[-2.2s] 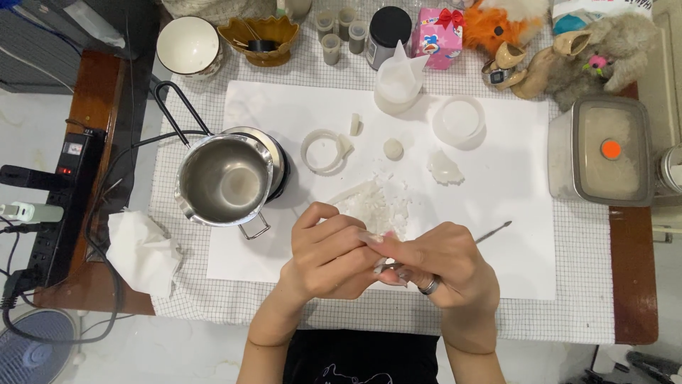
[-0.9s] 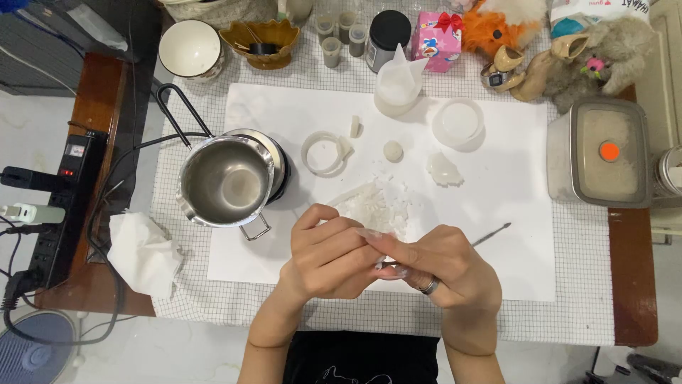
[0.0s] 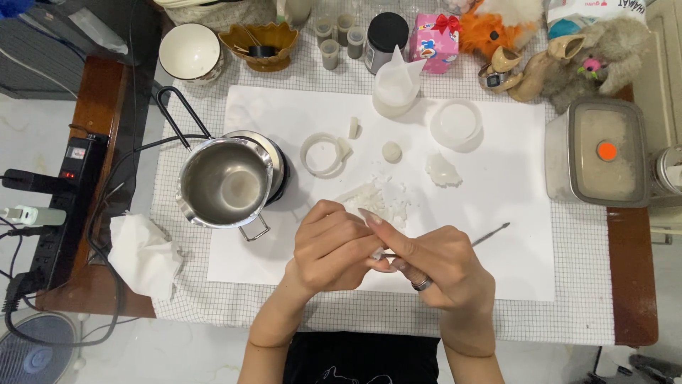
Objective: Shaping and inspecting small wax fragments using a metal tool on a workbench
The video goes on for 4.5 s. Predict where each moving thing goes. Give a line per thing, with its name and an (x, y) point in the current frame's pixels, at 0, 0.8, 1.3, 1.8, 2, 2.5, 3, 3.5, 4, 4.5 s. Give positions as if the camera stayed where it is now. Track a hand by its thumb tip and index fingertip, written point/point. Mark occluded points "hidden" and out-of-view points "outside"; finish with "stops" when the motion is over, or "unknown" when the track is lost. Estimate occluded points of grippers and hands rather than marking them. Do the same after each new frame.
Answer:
metal carving tool with flat blade: (391, 256) (390, 259) (384, 247) (377, 244) (393, 240) (419, 243) (393, 257) (387, 253) (390, 261) (384, 246)
small white wax fragment: (378, 254) (376, 254) (370, 249) (369, 246) (382, 242) (406, 240) (373, 258) (375, 253) (378, 261) (376, 244)
left hand: (388, 259)/(385, 249) (391, 263)/(376, 255) (393, 255)/(390, 243) (387, 251)/(385, 244) (394, 251)/(384, 237) (398, 259)/(407, 235) (359, 299)/(368, 249) (392, 252)/(374, 252) (391, 264)/(377, 262) (385, 248)/(374, 253)
right hand: (404, 259)/(377, 226) (404, 262)/(375, 237) (403, 255)/(379, 221) (393, 252)/(374, 223) (405, 249)/(385, 214) (423, 244)/(411, 200) (399, 255)/(378, 218) (398, 257)/(378, 229) (403, 263)/(376, 232) (403, 253)/(383, 223)

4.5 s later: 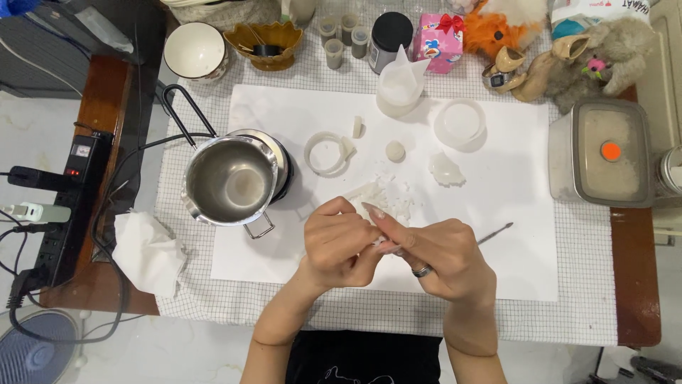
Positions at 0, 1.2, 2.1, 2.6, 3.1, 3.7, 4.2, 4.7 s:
metal carving tool with flat blade: (388, 242) (390, 259) (395, 254) (401, 255) (401, 263) (397, 249) (389, 249) (387, 246)
small white wax fragment: (380, 240) (380, 259) (382, 251) (388, 253) (386, 261) (384, 249) (379, 248) (376, 243)
left hand: (390, 243)/(378, 249) (395, 262)/(376, 262) (396, 261)/(375, 253) (395, 257)/(384, 252) (394, 262)/(389, 257) (390, 247)/(384, 246) (387, 249)/(378, 255) (385, 242)/(380, 250)
right hand: (408, 249)/(387, 219) (404, 261)/(377, 238) (412, 257)/(379, 235) (412, 258)/(378, 227) (413, 262)/(377, 228) (409, 250)/(376, 217) (404, 253)/(375, 227) (399, 249)/(374, 218)

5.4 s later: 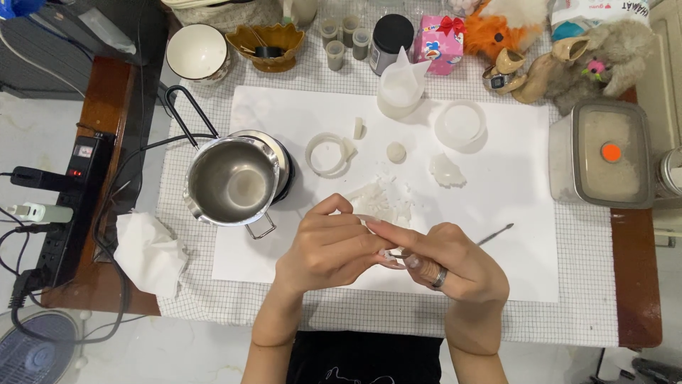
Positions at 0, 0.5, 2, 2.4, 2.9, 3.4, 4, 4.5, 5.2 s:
metal carving tool with flat blade: (399, 256) (396, 259) (394, 248) (393, 262) hidden hidden hidden (411, 229) (414, 221)
small white wax fragment: (385, 254) (383, 257) (386, 247) (383, 262) (381, 274) (375, 291) (379, 280) (401, 223) hidden
left hand: (392, 252)/(392, 249) (389, 253)/(393, 250) (394, 247)/(406, 239) (388, 258)/(401, 253) (385, 270)/(403, 266) (381, 297)/(393, 296) (389, 287)/(393, 286) (402, 221)/(410, 223) (400, 207)/(380, 222)
right hand: (414, 258)/(378, 229) (408, 257)/(375, 226) (397, 248)/(384, 249) (399, 257)/(378, 258) (385, 266)/(387, 275) (375, 277)/(397, 296) (384, 269)/(399, 289) (408, 227)/(414, 241) (429, 218)/(408, 217)

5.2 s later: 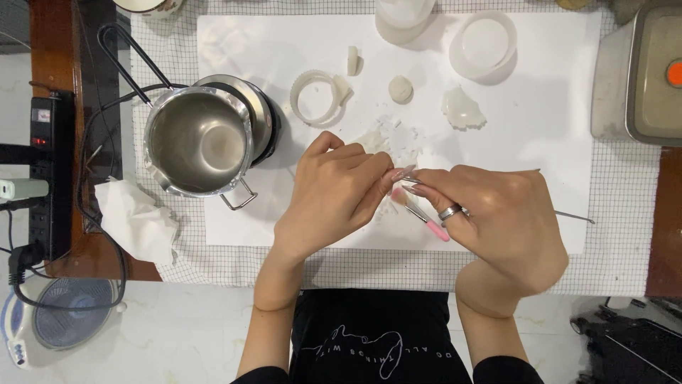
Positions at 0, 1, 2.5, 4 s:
metal carving tool with flat blade: (418, 181) (439, 172) (445, 195) (426, 194)
left hand: (399, 168)/(376, 185) (399, 161)/(376, 174) (379, 186)/(393, 163) (394, 208)/(403, 171)
right hand: (437, 178)/(410, 177) (445, 175)/(438, 165) (450, 193)/(430, 170) (426, 195)/(415, 181)

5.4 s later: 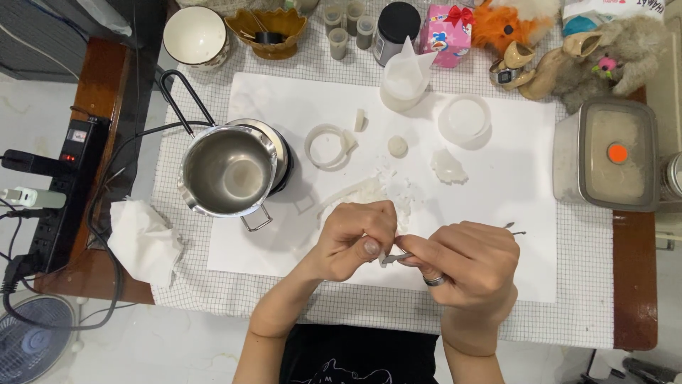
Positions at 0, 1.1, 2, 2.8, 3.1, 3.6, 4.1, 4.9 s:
metal carving tool with flat blade: (407, 256) (403, 263) (408, 265) (406, 258) (408, 255) (409, 252) (411, 248) (425, 229)
left hand: (382, 245)/(387, 260) (372, 261)/(379, 261) (370, 245)/(380, 255) (379, 250)/(379, 262) (380, 252)/(380, 262) (383, 248)/(381, 261) (384, 244)/(385, 260) (387, 250)/(387, 261)
right hand: (408, 252)/(401, 246) (399, 262)/(398, 252) (415, 238)/(401, 251) (404, 251)/(400, 245) (401, 251)/(399, 241) (406, 246)/(404, 240) (408, 243)/(405, 235) (423, 229)/(418, 218)

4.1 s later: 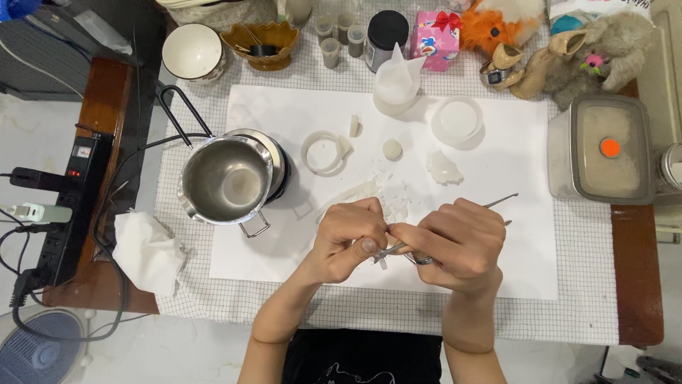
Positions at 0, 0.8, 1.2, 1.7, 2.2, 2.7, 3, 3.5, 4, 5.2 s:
metal carving tool with flat blade: (403, 245) (416, 227) (432, 225) (425, 218) (396, 250) (398, 248) (398, 243) (396, 254) (401, 242) (397, 252)
thin white wax sliver: (382, 260) (382, 257) (376, 241) (373, 229) (370, 251) (379, 258) (383, 255) (375, 259) (384, 255) (380, 249)
left hand: (376, 243)/(379, 258) (378, 247)/(380, 259) (368, 231)/(373, 243) (364, 215)/(375, 230) (369, 238)/(371, 251) (375, 246)/(382, 259) (377, 240)/(382, 255) (370, 245)/(376, 261) (377, 239)/(377, 255) (376, 238)/(379, 257)
right hand: (399, 240)/(397, 233) (412, 227)/(409, 217) (402, 227)/(426, 231) (401, 219)/(416, 217) (389, 249)/(391, 245) (394, 248)/(394, 242) (395, 241)/(398, 239) (392, 252)/(395, 250) (398, 240)/(401, 238) (391, 250)/(395, 245)

